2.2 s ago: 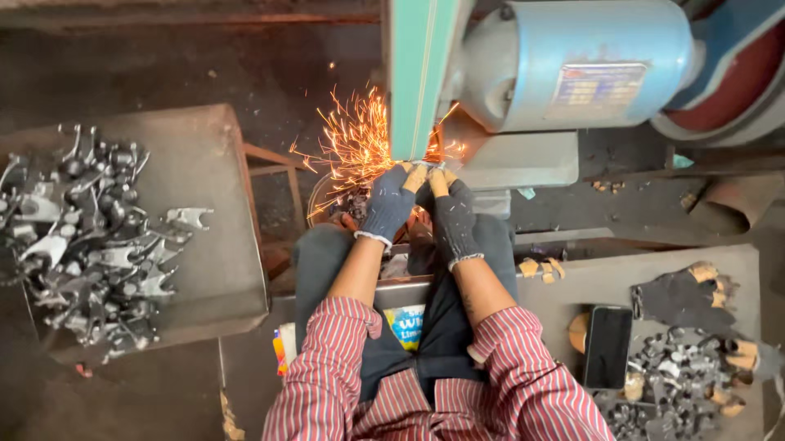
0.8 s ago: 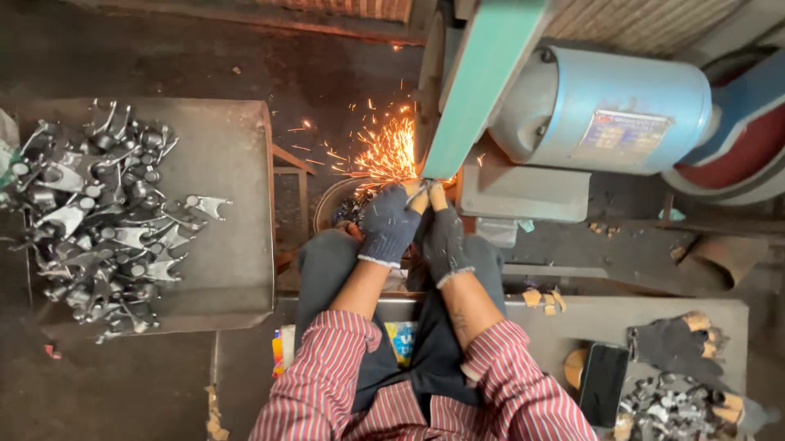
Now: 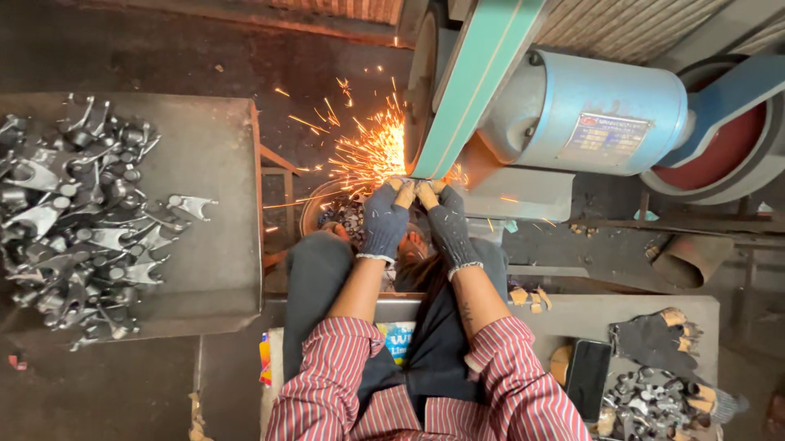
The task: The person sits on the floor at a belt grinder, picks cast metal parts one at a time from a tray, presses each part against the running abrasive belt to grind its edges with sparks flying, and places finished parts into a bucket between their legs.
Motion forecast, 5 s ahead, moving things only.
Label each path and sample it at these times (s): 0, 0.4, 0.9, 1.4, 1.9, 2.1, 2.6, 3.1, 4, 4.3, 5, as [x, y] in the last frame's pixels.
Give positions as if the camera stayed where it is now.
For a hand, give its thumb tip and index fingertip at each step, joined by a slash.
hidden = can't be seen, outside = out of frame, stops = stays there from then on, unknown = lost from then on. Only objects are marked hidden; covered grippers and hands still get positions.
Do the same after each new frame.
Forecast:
cast metal shift fork: [415, 183] [430, 189] [421, 214] [415, 200] [420, 207] [420, 222] [427, 222] [414, 196] [408, 192] [442, 188] hidden
left hand: [408, 186]/[411, 185] [428, 191]/[425, 189] [421, 237]/[417, 211] [414, 189]/[429, 192] [424, 227]/[429, 191] [416, 251]/[418, 202] [434, 253]/[431, 216] [409, 189]/[417, 192] [405, 186]/[401, 180] [442, 207]/[440, 198] [191, 179]/[193, 169]
right hand: [422, 184]/[415, 188] [441, 188]/[432, 186] [419, 232]/[422, 222] [403, 198]/[399, 188] [410, 227]/[420, 197] [409, 244]/[422, 216] [426, 253]/[418, 208] [416, 189]/[406, 192] [412, 185]/[404, 190] [452, 189]/[441, 193] [357, 265]/[360, 230]

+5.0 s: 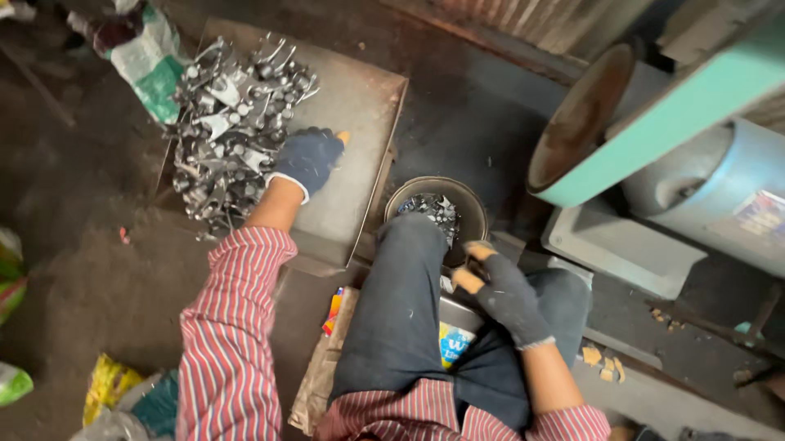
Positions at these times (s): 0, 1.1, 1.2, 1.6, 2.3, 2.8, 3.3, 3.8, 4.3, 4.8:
cast metal shift fork: hidden [532, 216] [532, 206] [547, 215] [541, 249] [535, 210] [541, 219] [533, 205] [555, 218] [521, 250]
left hand: [335, 148]/[339, 141] [509, 219]/[511, 214] [516, 213]/[517, 206] [537, 222]/[529, 217] [520, 261]/[528, 243] [527, 217]/[522, 214] [536, 225]/[534, 215] [523, 205]/[525, 203] [548, 222]/[544, 219] [509, 278]/[510, 250]
right hand: [453, 274]/[466, 243] [535, 228]/[528, 217] [538, 217]/[533, 209] [556, 226]/[543, 219] [535, 246]/[557, 229] [532, 215]/[526, 216] [543, 216]/[522, 218] [537, 211]/[530, 210] [561, 223]/[549, 221] [514, 257]/[522, 247]

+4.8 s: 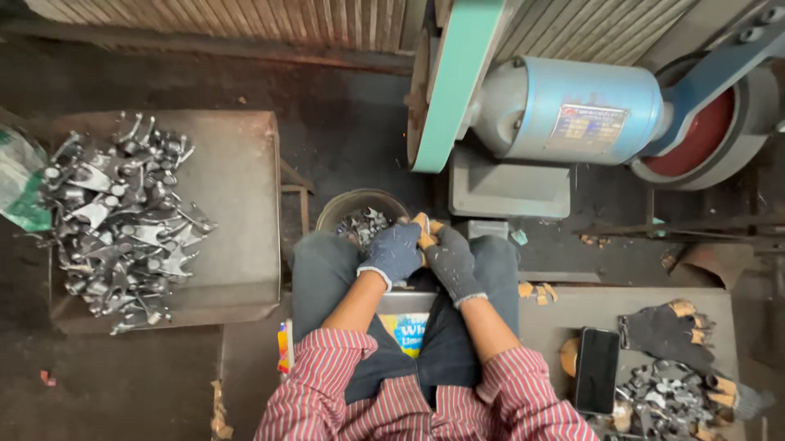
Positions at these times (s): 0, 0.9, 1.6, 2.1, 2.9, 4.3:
cast metal shift fork: [424, 225] [420, 201] [428, 226] [425, 197] [429, 220] [386, 245]
left hand: [426, 254]/[419, 230] [429, 213]/[435, 197] [434, 252]/[422, 203] [433, 215]/[441, 201] [434, 246]/[440, 207] [214, 221]/[209, 214]
right hand: [422, 234]/[428, 224] [414, 208]/[413, 197] [416, 243]/[410, 226] [425, 215]/[422, 191] [441, 201]/[427, 209] [405, 254]/[402, 241]

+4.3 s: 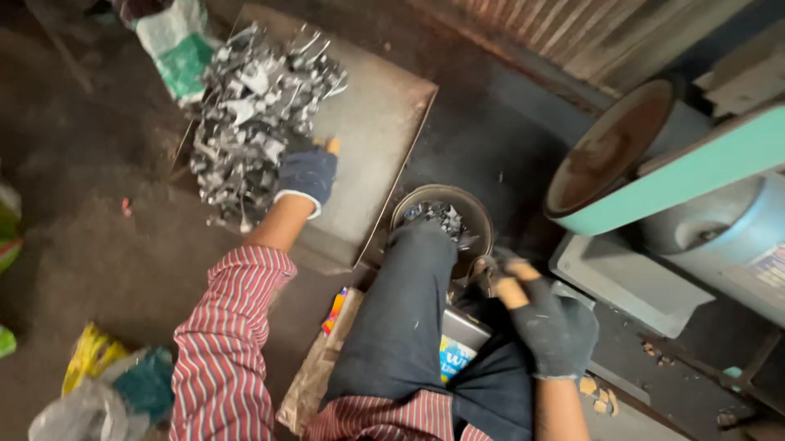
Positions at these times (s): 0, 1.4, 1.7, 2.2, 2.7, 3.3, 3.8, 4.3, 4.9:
cast metal shift fork: hidden [560, 234] [550, 228] [558, 265] [547, 228] [561, 240] [551, 228] [572, 238] [546, 273]
left hand: [331, 159]/[330, 150] [539, 230]/[537, 229] [538, 226]/[536, 228] [528, 272]/[537, 256] [529, 234]/[523, 229] [545, 245]/[545, 231] [534, 228]/[534, 223] [554, 240]/[551, 239] [517, 288]/[540, 247]
right hand: [498, 288]/[501, 274] [549, 241]/[541, 237] [550, 237]/[536, 235] [555, 266]/[573, 250] [541, 228]/[530, 228] [553, 240]/[542, 235] [548, 234]/[538, 234] [569, 243]/[557, 239] [523, 281]/[530, 270]

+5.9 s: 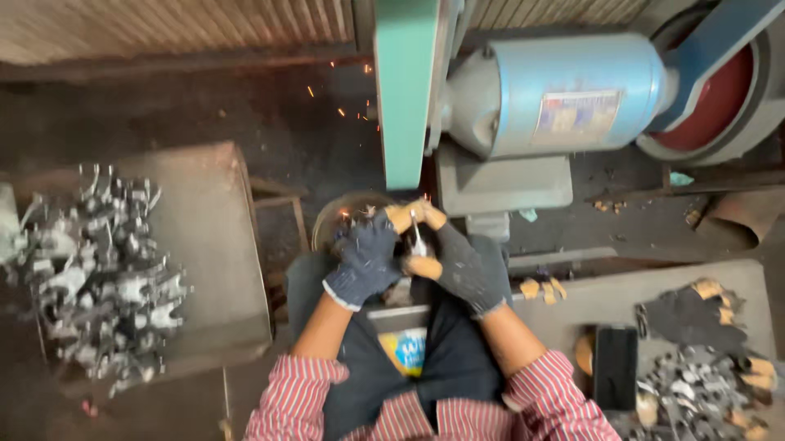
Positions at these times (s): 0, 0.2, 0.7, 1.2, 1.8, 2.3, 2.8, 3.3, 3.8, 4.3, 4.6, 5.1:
cast metal shift fork: [416, 238] [413, 251] [406, 207] [406, 209] [393, 203] [435, 189] hidden hidden hidden hidden hidden hidden
cast metal shift fork: [163, 316] [163, 316] [163, 316] [163, 316] [163, 316] [163, 316] [171, 307] [178, 299] [184, 291] [293, 300] [408, 309] [411, 297]
left hand: [417, 255]/[416, 213] [429, 273]/[394, 218] [404, 199]/[420, 198] [413, 224]/[418, 201] [390, 203]/[389, 200] [435, 205]/[435, 201] [220, 269]/[220, 270] [171, 300]/[168, 281] [187, 291]/[177, 293] [280, 286]/[265, 274] [391, 310]/[384, 288] [397, 328]/[382, 293]
right hand: [404, 253]/[410, 205] [407, 263]/[405, 244] [399, 210]/[394, 196] [408, 209]/[401, 203] [401, 200]/[398, 199] [454, 186]/[445, 185] [421, 230]/[422, 222] [379, 320]/[381, 289] [498, 358]/[512, 339] [413, 342]/[424, 300] [404, 276]/[395, 263] [414, 269]/[402, 276]

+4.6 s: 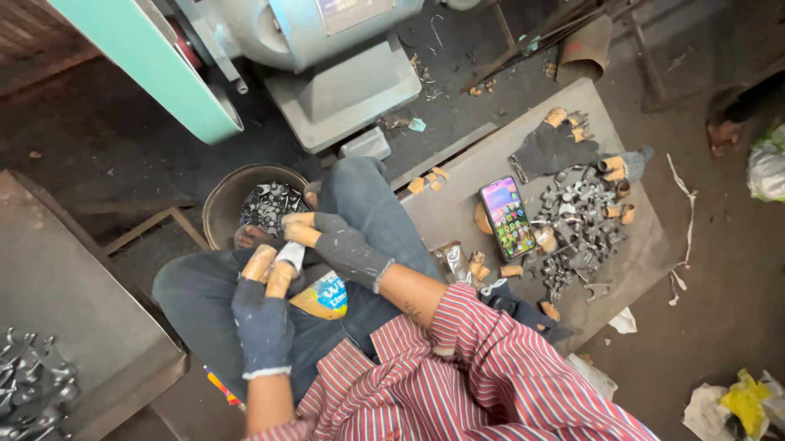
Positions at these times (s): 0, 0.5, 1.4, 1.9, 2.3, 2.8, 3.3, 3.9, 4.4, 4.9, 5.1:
cast metal shift fork: [288, 256] [284, 244] [237, 165] [256, 140] [264, 137] [258, 157] [250, 147] [250, 141] [257, 139] [268, 136] [270, 167]
left hand: [279, 266]/[266, 249] [291, 279]/[259, 254] [263, 184]/[258, 180] [263, 149]/[264, 144] [272, 140]/[273, 137] [273, 177]/[273, 168] [265, 156]/[262, 158] [253, 158]/[258, 145] [263, 141]/[265, 142] [281, 143]/[283, 143] [299, 192]/[282, 179]
right hand: [288, 229]/[278, 222] [287, 217]/[282, 230] [256, 148]/[245, 162] [275, 142]/[266, 148] [289, 137]/[292, 136] [269, 165]/[267, 150] [260, 144]/[260, 154] [254, 148]/[257, 150] [281, 136]/[278, 140] [300, 135]/[291, 143] [288, 182]/[292, 167]

